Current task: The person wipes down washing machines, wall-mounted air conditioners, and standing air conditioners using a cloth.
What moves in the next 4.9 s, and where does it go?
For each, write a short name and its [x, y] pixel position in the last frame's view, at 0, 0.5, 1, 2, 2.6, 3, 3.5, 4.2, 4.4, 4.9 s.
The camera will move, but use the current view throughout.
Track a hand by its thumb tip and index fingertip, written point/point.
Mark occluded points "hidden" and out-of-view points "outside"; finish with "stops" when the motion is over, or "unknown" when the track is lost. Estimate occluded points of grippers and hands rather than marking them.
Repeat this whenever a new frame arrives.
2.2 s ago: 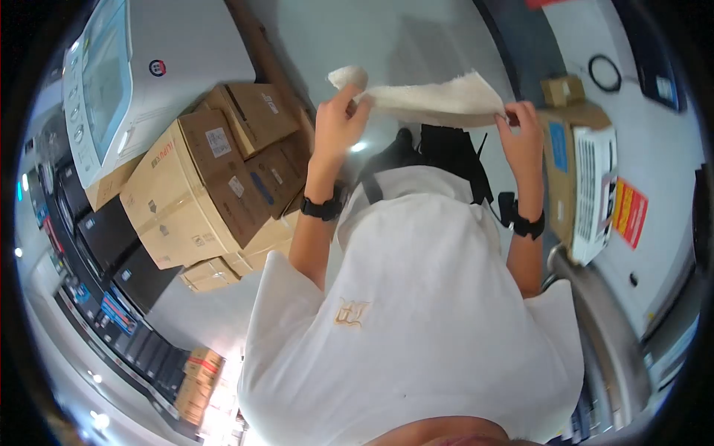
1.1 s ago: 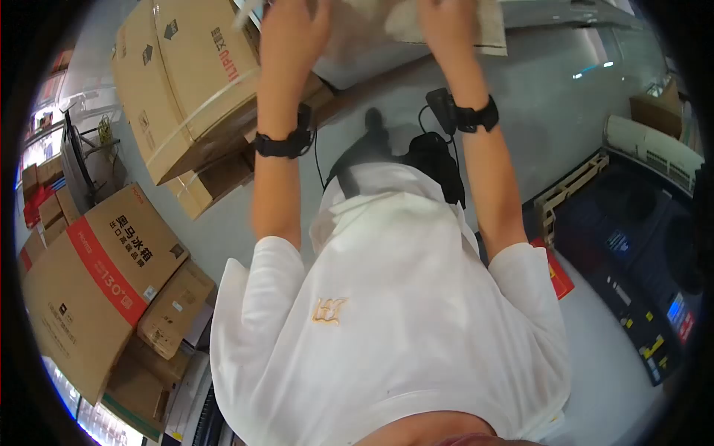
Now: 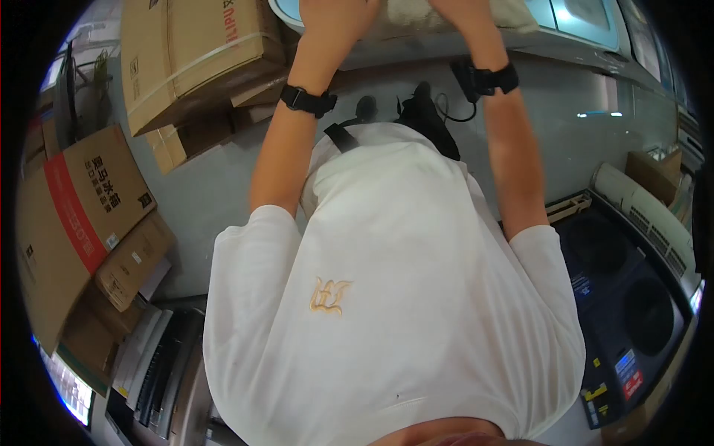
beige cloth: [415, 13] [402, 18] [403, 2] outside outside outside outside outside outside outside

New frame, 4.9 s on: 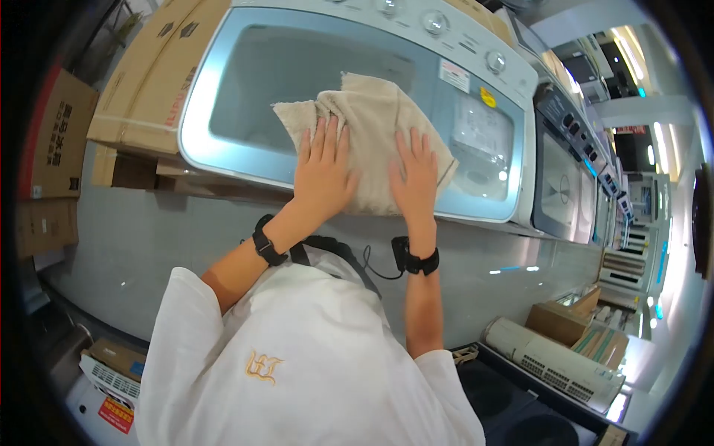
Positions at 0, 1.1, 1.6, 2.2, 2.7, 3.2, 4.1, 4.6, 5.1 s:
beige cloth: [371, 139] [417, 163] [426, 174] [436, 171] [442, 173] [442, 172] [445, 166] [442, 172] [448, 182]
left hand: [354, 171]/[343, 128] [396, 175]/[391, 140] [388, 201]/[389, 166] [403, 188]/[409, 151] [411, 201]/[416, 165] [410, 200]/[417, 165] [418, 184]/[424, 151] [408, 204]/[415, 171] [421, 217]/[434, 193]
right hand: [390, 163]/[399, 135] [436, 178]/[444, 157] [443, 195]/[452, 174] [456, 190]/[469, 172] [463, 192]/[477, 173] [463, 191]/[477, 172] [463, 186]/[477, 171] [440, 203]/[455, 188] [438, 219]/[447, 209]

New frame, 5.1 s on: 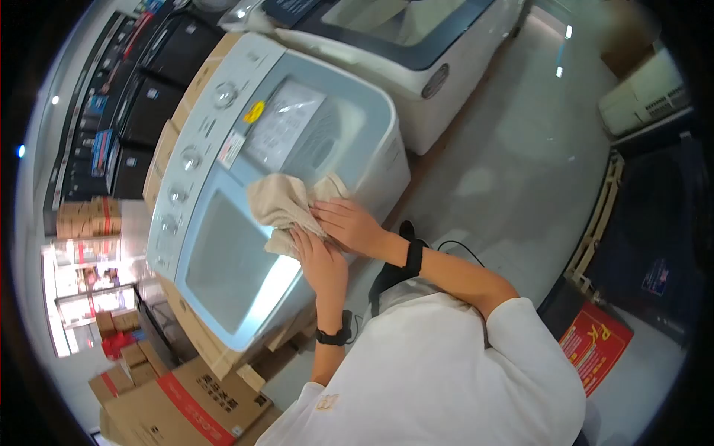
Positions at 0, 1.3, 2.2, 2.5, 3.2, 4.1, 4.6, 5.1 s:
beige cloth: [296, 210] [429, 13] outside outside outside [436, 14] [414, 36] [417, 26]
left hand: [325, 243]/[308, 222] [431, 46]/[413, 27] [415, 14]/[394, 1] [429, 10]/outside [447, 9]/outside [442, 27]/[419, 17] [395, 44]/[375, 33] [407, 41]/[382, 32]
right hand: [328, 231]/[320, 220] [458, 25]/[452, 17] outside outside outside [459, 8]/[439, 2] [410, 28]/[392, 25] [419, 13]/[400, 6]

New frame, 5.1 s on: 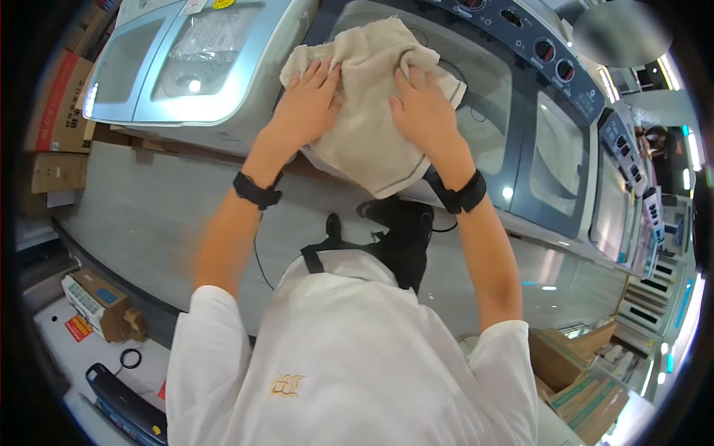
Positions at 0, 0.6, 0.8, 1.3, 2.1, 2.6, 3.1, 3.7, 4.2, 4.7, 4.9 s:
beige cloth: [370, 103] [370, 101] [374, 100] [376, 103] [401, 106] [422, 111] [429, 120] [462, 143] [492, 160] [508, 176] [509, 181]
left hand: [336, 98]/[336, 65] [345, 110]/[337, 74] [344, 112]/[335, 76] [341, 126]/[330, 90] [378, 131]/[370, 95] [404, 123]/[403, 89] [417, 132]/[419, 99] [446, 147]/[452, 114] [470, 173]/[487, 144] [481, 193]/[496, 167] [483, 195]/[493, 166]
right hand: [396, 100]/[398, 73] [375, 121]/[384, 94] [377, 136]/[387, 109] [388, 140]/[396, 111] [420, 128]/[430, 110] [428, 126]/[446, 110] [437, 132]/[451, 115] [481, 157]/[489, 143] [509, 169]/[516, 159] [524, 182]/[530, 171] [522, 202]/[525, 188]

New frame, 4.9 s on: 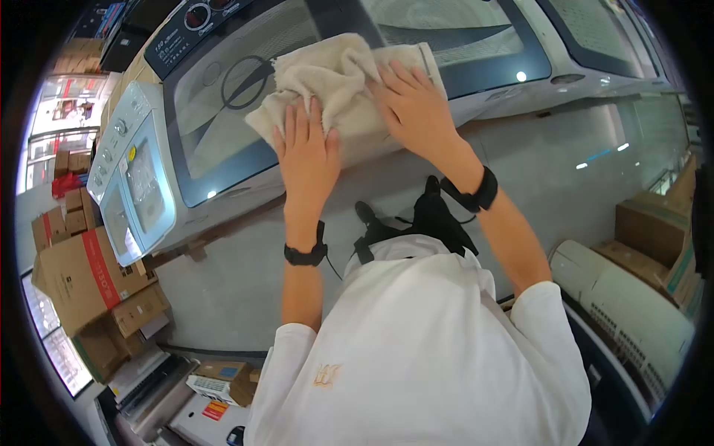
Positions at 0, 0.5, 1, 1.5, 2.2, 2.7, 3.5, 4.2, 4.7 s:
beige cloth: [348, 95] [391, 80] [389, 73] [401, 52] [415, 19] [427, 22] [442, 44] [452, 51] [477, 45]
left hand: [335, 132]/[316, 101] [371, 104]/[345, 77] [370, 106]/[344, 79] [365, 74]/[346, 44] [389, 48]/[378, 16] [421, 45]/[398, 11] [461, 110]/[444, 60] [464, 120]/[447, 72] [487, 114]/[479, 69]
right hand: [385, 99]/[377, 82] [427, 66]/[416, 46] [432, 73]/[421, 52] [447, 28]/[428, 16] [469, 8]/outside [483, 24]/[459, 4] [485, 76]/[474, 49] [501, 76]/[493, 48] [520, 54]/[524, 33]

